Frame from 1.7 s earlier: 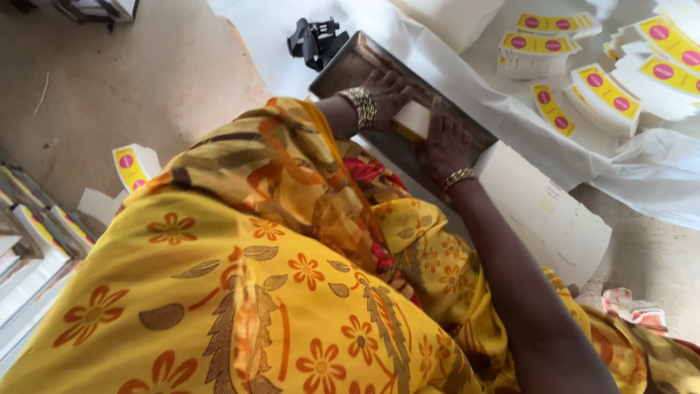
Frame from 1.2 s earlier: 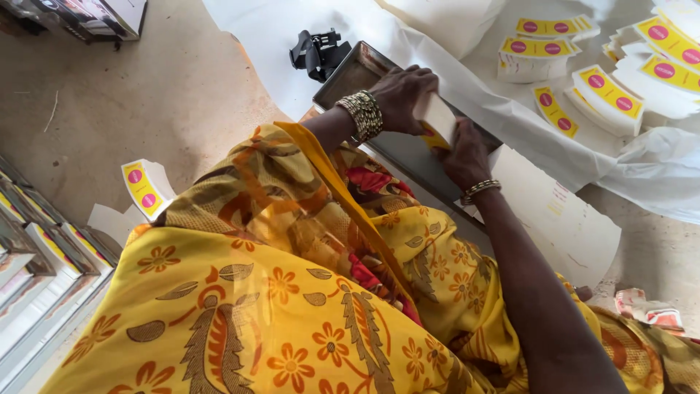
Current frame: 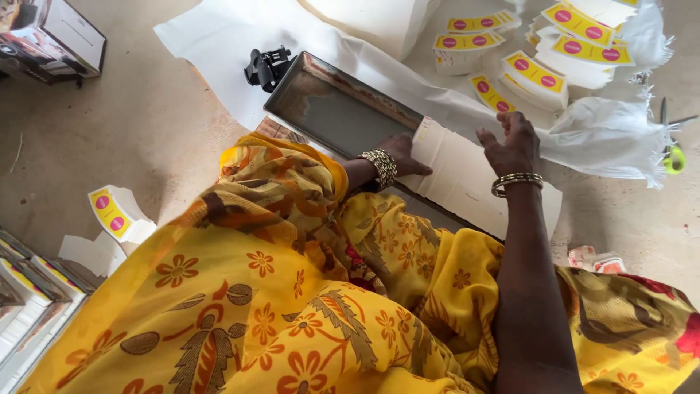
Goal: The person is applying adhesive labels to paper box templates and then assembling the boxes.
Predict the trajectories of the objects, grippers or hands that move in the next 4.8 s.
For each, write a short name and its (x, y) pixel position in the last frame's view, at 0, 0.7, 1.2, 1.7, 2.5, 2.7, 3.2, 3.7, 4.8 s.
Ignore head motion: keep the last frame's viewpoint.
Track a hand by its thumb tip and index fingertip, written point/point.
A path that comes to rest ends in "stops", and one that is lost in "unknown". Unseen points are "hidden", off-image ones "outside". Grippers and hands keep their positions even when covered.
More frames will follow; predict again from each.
stack of yellow-printed paper blanks: (428, 144) (427, 145) (417, 159) (418, 152) (420, 152) (419, 154) hidden hidden hidden
stack of yellow-printed paper blanks: (608, 8) (608, 8) (608, 8) (608, 8) outside outside outside (428, 39) (377, 92)
left hand: (431, 171)/(412, 155) (426, 165)/(409, 156) (427, 139)/(407, 129) (432, 138)/(412, 131) (435, 132)/(421, 123) (434, 132)/(421, 123) (463, 100)/(439, 79) (424, 92)/(397, 59) (355, 117)/(365, 69)
right hand: (479, 132)/(502, 118) (450, 121)/(471, 102) (605, 58)/(623, 46) (602, 23)/outside (584, 19)/(616, 2) (593, 14)/outside outside (422, 43)/(407, 39) (392, 115)/(391, 62)

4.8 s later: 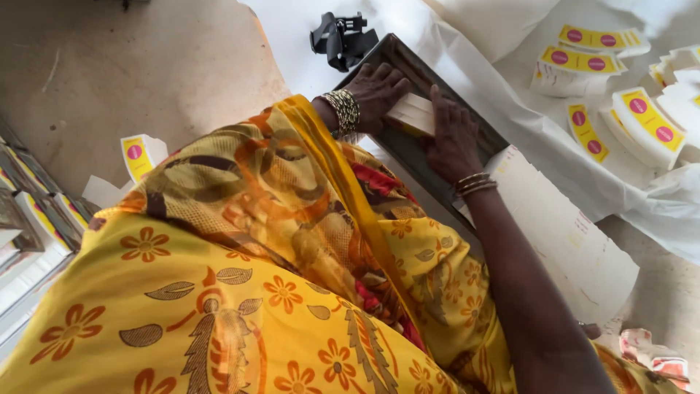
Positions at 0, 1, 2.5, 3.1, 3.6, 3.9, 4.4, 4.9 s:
stack of yellow-printed paper blanks: (412, 114) (411, 117) (470, 140) (477, 157) (465, 158) (464, 155) (462, 174) (468, 168)
left hand: (383, 133)/(406, 85) (390, 139)/(418, 79) (453, 174)/(439, 157) (467, 182)/(444, 161) (453, 194)/(433, 179) (453, 192)/(440, 174) (478, 172)/(458, 151) (483, 165)/(465, 149)
right hand: (422, 142)/(437, 86) (414, 148)/(444, 92) (545, 147)/(579, 123) (496, 154)/(531, 133) (462, 162)/(492, 141) (463, 162)/(491, 140) outside (697, 125)/outside

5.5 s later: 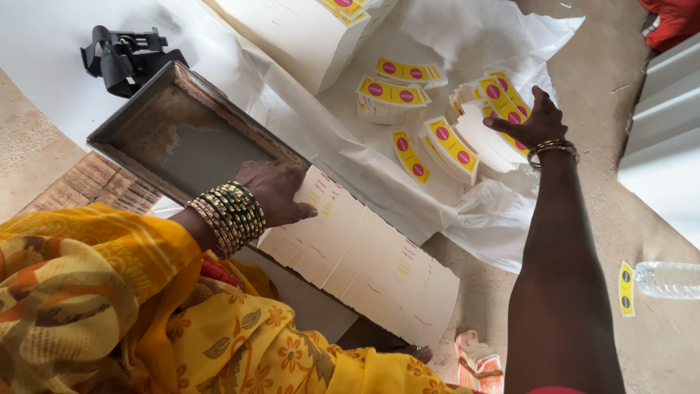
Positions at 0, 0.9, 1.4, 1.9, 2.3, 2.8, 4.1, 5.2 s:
stack of yellow-printed paper blanks: (494, 131) (494, 125) (497, 120) (506, 109) (471, 106) (357, 148) (272, 120) (267, 121)
left hand: (313, 214)/(293, 189) (314, 207)/(302, 185) (313, 209)/(299, 189) (310, 207)/(298, 186) (376, 194)/(356, 148) (352, 137)/(363, 131) (239, 130)/(255, 87) (243, 139)/(255, 87)
right hand: (487, 128)/(539, 89) (491, 156)/(513, 107) (504, 144)/(515, 110) (517, 138)/(534, 117) (464, 153)/(486, 120) (388, 215)/(415, 173) (284, 145)/(295, 111) (277, 150)/(284, 95)

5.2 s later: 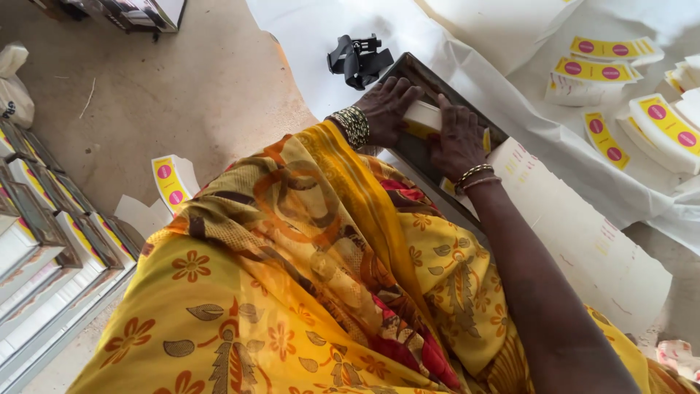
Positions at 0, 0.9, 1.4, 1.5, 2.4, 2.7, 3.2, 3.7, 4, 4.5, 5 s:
stack of yellow-printed paper blanks: (422, 118) (427, 113) (441, 110) (435, 108) (426, 95) (426, 97) (455, 118) (467, 145) (469, 140) (455, 155) (451, 150)
left hand: (404, 133)/(417, 92) (412, 124)/(413, 96) (437, 122)/(451, 80) (428, 117)/(432, 76) (413, 112)/(403, 90) (413, 114)/(403, 94) (437, 140)/(431, 119) (462, 169)/(439, 163) (459, 170)/(438, 158) (419, 164)/(418, 161) (436, 167)/(430, 165)
right hand: (429, 141)/(439, 95) (436, 135)/(450, 116) (430, 135)/(446, 114) (432, 134)/(450, 117) (463, 159)/(448, 142) (463, 174)/(447, 147) (495, 154)/(487, 152) (520, 145)/(516, 139) (472, 141)/(505, 117) (469, 144)/(493, 123) (461, 142)/(485, 116)

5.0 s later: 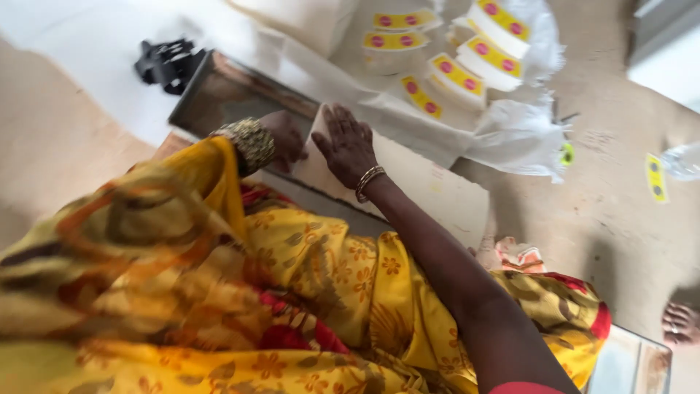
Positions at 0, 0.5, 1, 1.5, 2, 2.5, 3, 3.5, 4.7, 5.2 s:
stack of yellow-printed paper blanks: (457, 79) (451, 80) (446, 70) (439, 72) (438, 76) (377, 97) (309, 101) (237, 179) (281, 145) (316, 149)
left hand: (309, 163)/(303, 162) (350, 136)/(335, 128) (351, 144)/(336, 131) (352, 146)/(338, 133) (348, 146)/(334, 132) (378, 161)/(351, 107) (342, 108)/(330, 83) (297, 149)/(296, 116) (295, 125)/(276, 95) (317, 148)/(305, 130)
right hand: (324, 133)/(336, 103) (459, 105)/(474, 78) (448, 105)/(462, 75) (442, 103)/(458, 72) (442, 107)/(459, 74) (392, 93)/(391, 89) (356, 66)/(373, 44) (291, 134)/(302, 85) (307, 140)/(318, 113) (326, 135)/(323, 103)

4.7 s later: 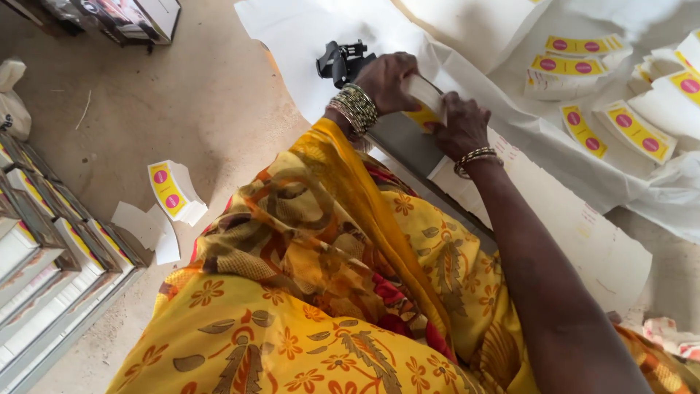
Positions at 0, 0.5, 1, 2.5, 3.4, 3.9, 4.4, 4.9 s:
stack of yellow-printed paper blanks: (425, 103) (444, 114) (447, 121) (421, 144) hidden hidden hidden hidden
thin bunch of yellow-printed paper blanks: (637, 132) (637, 132) (637, 132) (637, 132) (594, 146) (595, 146) (623, 132) (616, 125)
left hand: (421, 109)/(413, 78) (434, 136)/(427, 117) (448, 141)/(426, 126) (445, 141)/(431, 115) (450, 147)/(436, 124) (451, 147)/(437, 123) (451, 147)/(438, 123) (446, 150)/(434, 128)
right hand: (427, 126)/(445, 104) (446, 125)/(453, 94) (503, 118)/(519, 108) (640, 156)/(647, 154) (609, 145)/(647, 159) (607, 156)/(658, 157) (650, 147)/(666, 160) (635, 137)/(657, 151)

